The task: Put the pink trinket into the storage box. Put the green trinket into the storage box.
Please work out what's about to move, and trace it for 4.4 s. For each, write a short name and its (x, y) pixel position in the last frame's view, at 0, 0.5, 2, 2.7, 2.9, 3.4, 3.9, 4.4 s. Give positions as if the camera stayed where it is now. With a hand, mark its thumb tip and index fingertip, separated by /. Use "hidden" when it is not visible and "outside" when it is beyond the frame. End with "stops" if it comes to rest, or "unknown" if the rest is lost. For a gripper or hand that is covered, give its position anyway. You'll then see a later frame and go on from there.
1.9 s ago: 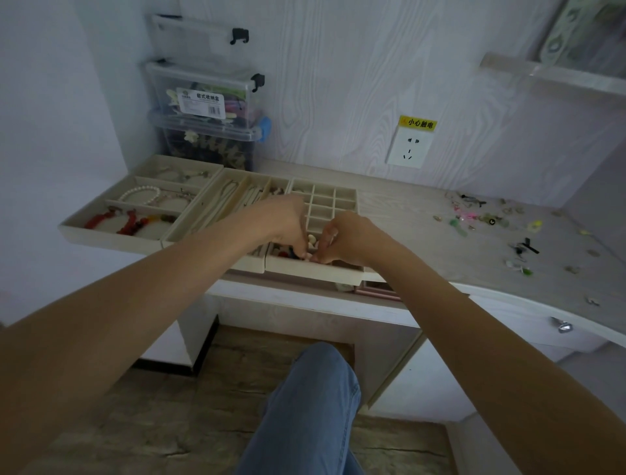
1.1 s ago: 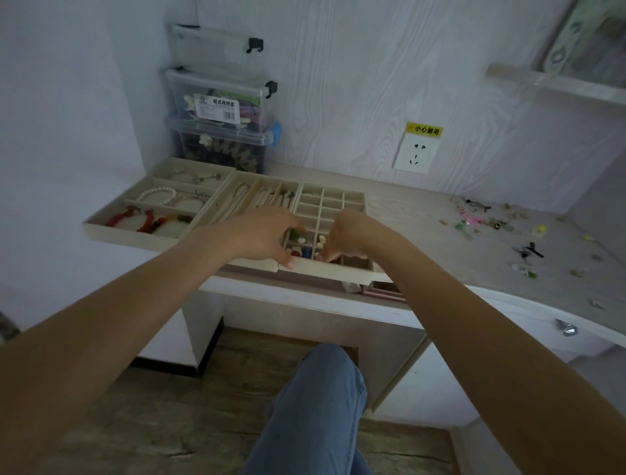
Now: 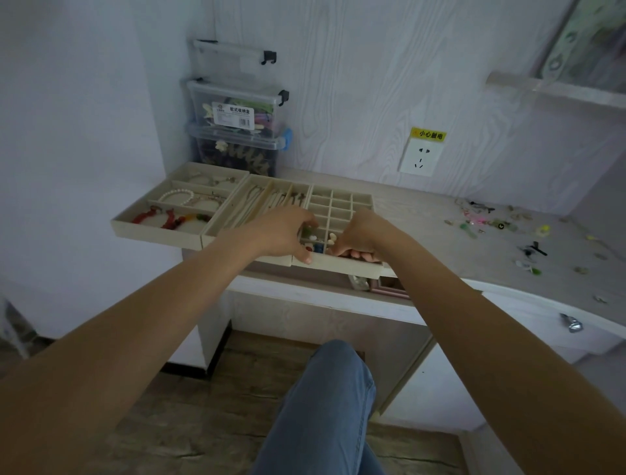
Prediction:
white flower earring: (521, 264) hidden (371, 192) (314, 215) (311, 216) (316, 227) (311, 229) (311, 231)
small green and white earring: (535, 271) hidden hidden hidden hidden (310, 214) hidden hidden
left hand: (312, 258)/(318, 221) (426, 231)/(435, 215) (371, 197)/(370, 195) (314, 206)/(318, 198) (314, 205)/(319, 199) (310, 208)/(314, 204) (311, 222)/(313, 221) (311, 227)/(309, 223)
right hand: (329, 254)/(344, 250) (454, 231)/(450, 234) (381, 195)/(373, 192) (313, 209)/(313, 199) (310, 209)/(320, 197) (311, 221)/(316, 214) (311, 231)/(308, 227) (310, 232)/(309, 230)

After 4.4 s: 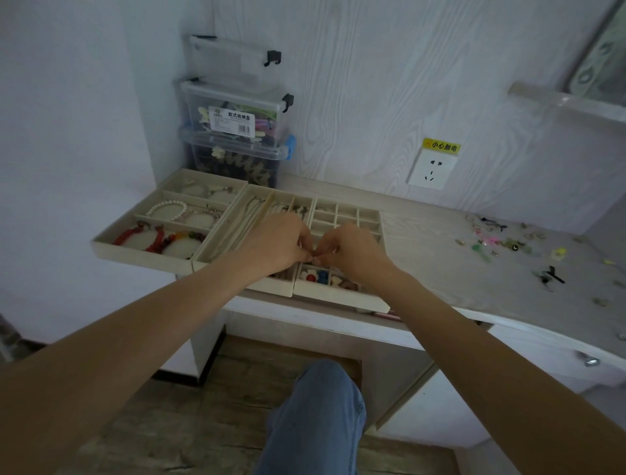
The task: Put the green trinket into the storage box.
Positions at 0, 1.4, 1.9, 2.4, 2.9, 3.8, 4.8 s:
pale green trinket: (480, 252) (480, 252) (480, 252) (480, 252) (483, 254) (511, 205) (420, 213)
pale green trinket: (526, 250) (526, 250) hidden hidden hidden (546, 211) (454, 241)
left hand: (314, 252)/(313, 247) (324, 245)/(322, 239) (443, 231)/(443, 224) (469, 238)/(477, 235) (482, 244)/(478, 240) (500, 202)/(502, 197) (405, 207)/(407, 209)
right hand: (314, 257)/(312, 253) (335, 242)/(334, 247) (479, 254)/(475, 244) (549, 251)/(542, 238) (523, 245)/(525, 248) (540, 204)/(538, 199) (432, 211)/(418, 226)

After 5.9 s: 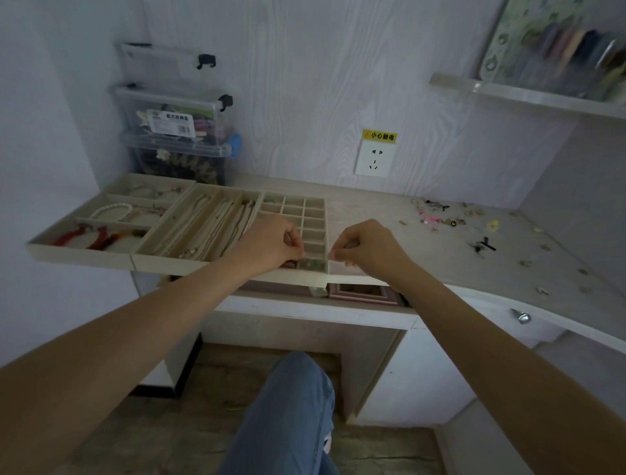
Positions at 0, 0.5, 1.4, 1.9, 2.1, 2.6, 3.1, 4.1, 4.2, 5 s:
left hand: (308, 253)/(305, 252) (304, 249)/(303, 243) (300, 241)/(312, 253) (304, 243)/(303, 257) (303, 241)/(309, 251) (308, 241)/(311, 255) (308, 255)/(312, 256) (307, 267)/(302, 271) (305, 263)/(297, 266) (305, 266)/(301, 271)
right hand: (326, 251)/(331, 254) (322, 253)/(321, 256) (323, 252)/(330, 257) (324, 257)/(328, 257) (321, 262)/(330, 265) (325, 259)/(323, 267) (327, 254)/(327, 263) (324, 254)/(316, 257) (318, 261)/(312, 260) (320, 258)/(320, 262)

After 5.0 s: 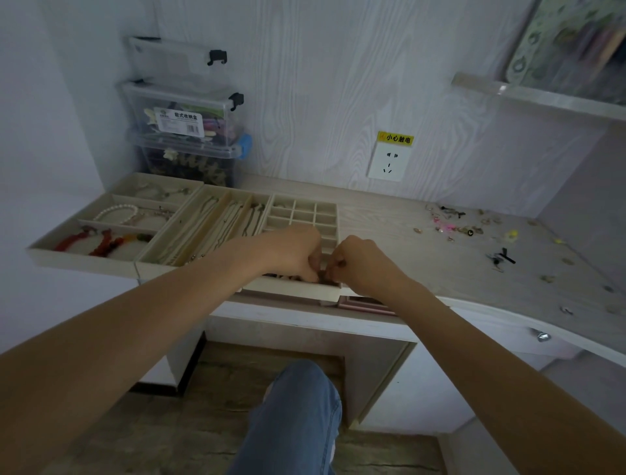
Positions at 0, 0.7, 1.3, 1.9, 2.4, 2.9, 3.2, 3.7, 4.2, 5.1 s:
pale green trinket: hidden hidden hidden hidden (358, 263) (330, 258) (328, 256) (322, 267) (318, 271) (319, 273)
left hand: (316, 278)/(312, 283) (318, 265)/(310, 263) (316, 265)/(314, 265) (308, 271)/(323, 275) (300, 265)/(326, 270) (330, 241)/(340, 235) (329, 247)/(330, 232) (308, 262)/(314, 258) (310, 267)/(313, 262) (312, 258)/(321, 261)
right hand: (332, 270)/(331, 273) (324, 279)/(331, 271) (336, 274)/(340, 266) (330, 275)/(338, 270) (358, 254)/(337, 248) (334, 259)/(333, 251) (336, 263)/(334, 261) (335, 265)/(328, 264) (326, 268)/(318, 267) (336, 268)/(322, 273)

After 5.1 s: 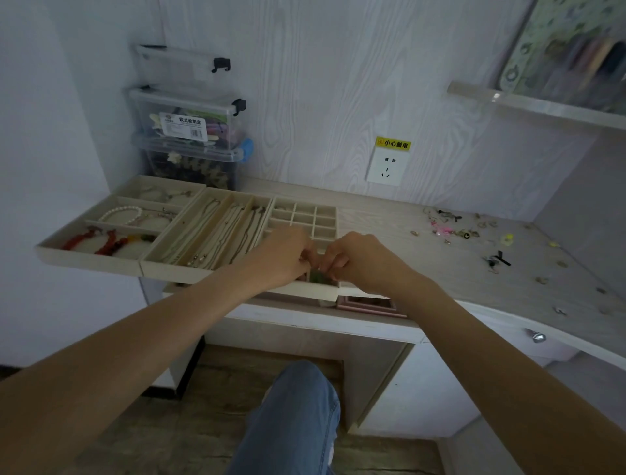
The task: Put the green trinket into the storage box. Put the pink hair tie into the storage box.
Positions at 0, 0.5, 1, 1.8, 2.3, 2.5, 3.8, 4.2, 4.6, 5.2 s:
pink bow hair tie: (438, 229) (438, 229) (438, 229) (438, 229) (438, 229) (438, 229) hidden hidden (453, 188) (385, 217)
pink bow hair tie: (447, 231) (447, 231) (447, 231) (447, 231) (447, 231) (447, 231) (464, 210) (469, 215) (466, 205) (403, 226)
left hand: (311, 258)/(320, 261) (303, 267)/(325, 266) (301, 269)/(331, 264) (297, 265)/(330, 264) (358, 230)/(370, 225) (398, 217)/(403, 212) (437, 214)/(434, 215) (445, 219)/(449, 211) (463, 193)/(458, 192) (386, 219)/(377, 213)
right hand: (335, 268)/(321, 272) (332, 266)/(329, 265) (336, 266)/(334, 272) (338, 266)/(335, 276) (410, 246)/(398, 234) (464, 240)/(464, 224) (463, 206)/(458, 210) (468, 213)/(462, 211) (459, 194)/(450, 195) (383, 205)/(383, 216)

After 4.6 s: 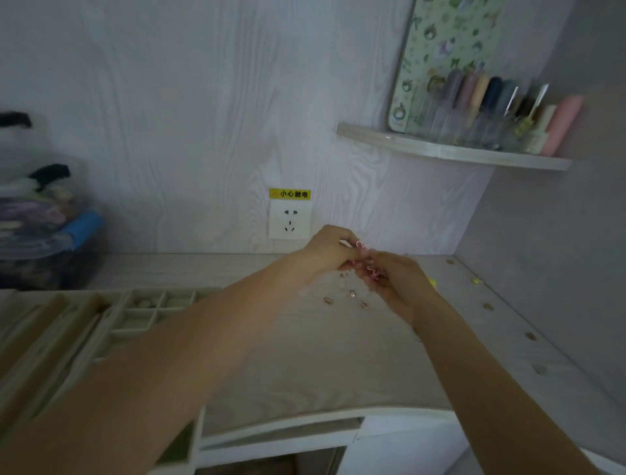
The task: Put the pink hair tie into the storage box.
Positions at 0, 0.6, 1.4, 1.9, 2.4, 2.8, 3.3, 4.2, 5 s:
pink bow hair tie: (358, 247) (243, 340) (178, 399) (183, 394) (180, 396) (175, 400) (176, 400) (176, 401) (165, 412)
pink bow hair tie: (373, 270) (268, 354) hidden hidden hidden hidden hidden hidden (185, 382)
left hand: (369, 252)/(363, 253) (239, 349)/(231, 334) (162, 401)/(164, 394) (173, 393)/(175, 391) (175, 389)/(178, 385) (168, 390)/(179, 387) (114, 390)/(166, 377) (145, 400)/(182, 390) (144, 390)/(180, 371)
right hand: (365, 255)/(355, 256) (238, 321)/(237, 342) (175, 391)/(197, 392) (199, 381)/(202, 370) (181, 387)/(193, 376) (176, 393)/(188, 393) (173, 396)/(180, 391) (182, 391)/(198, 375) (187, 383)/(181, 378)

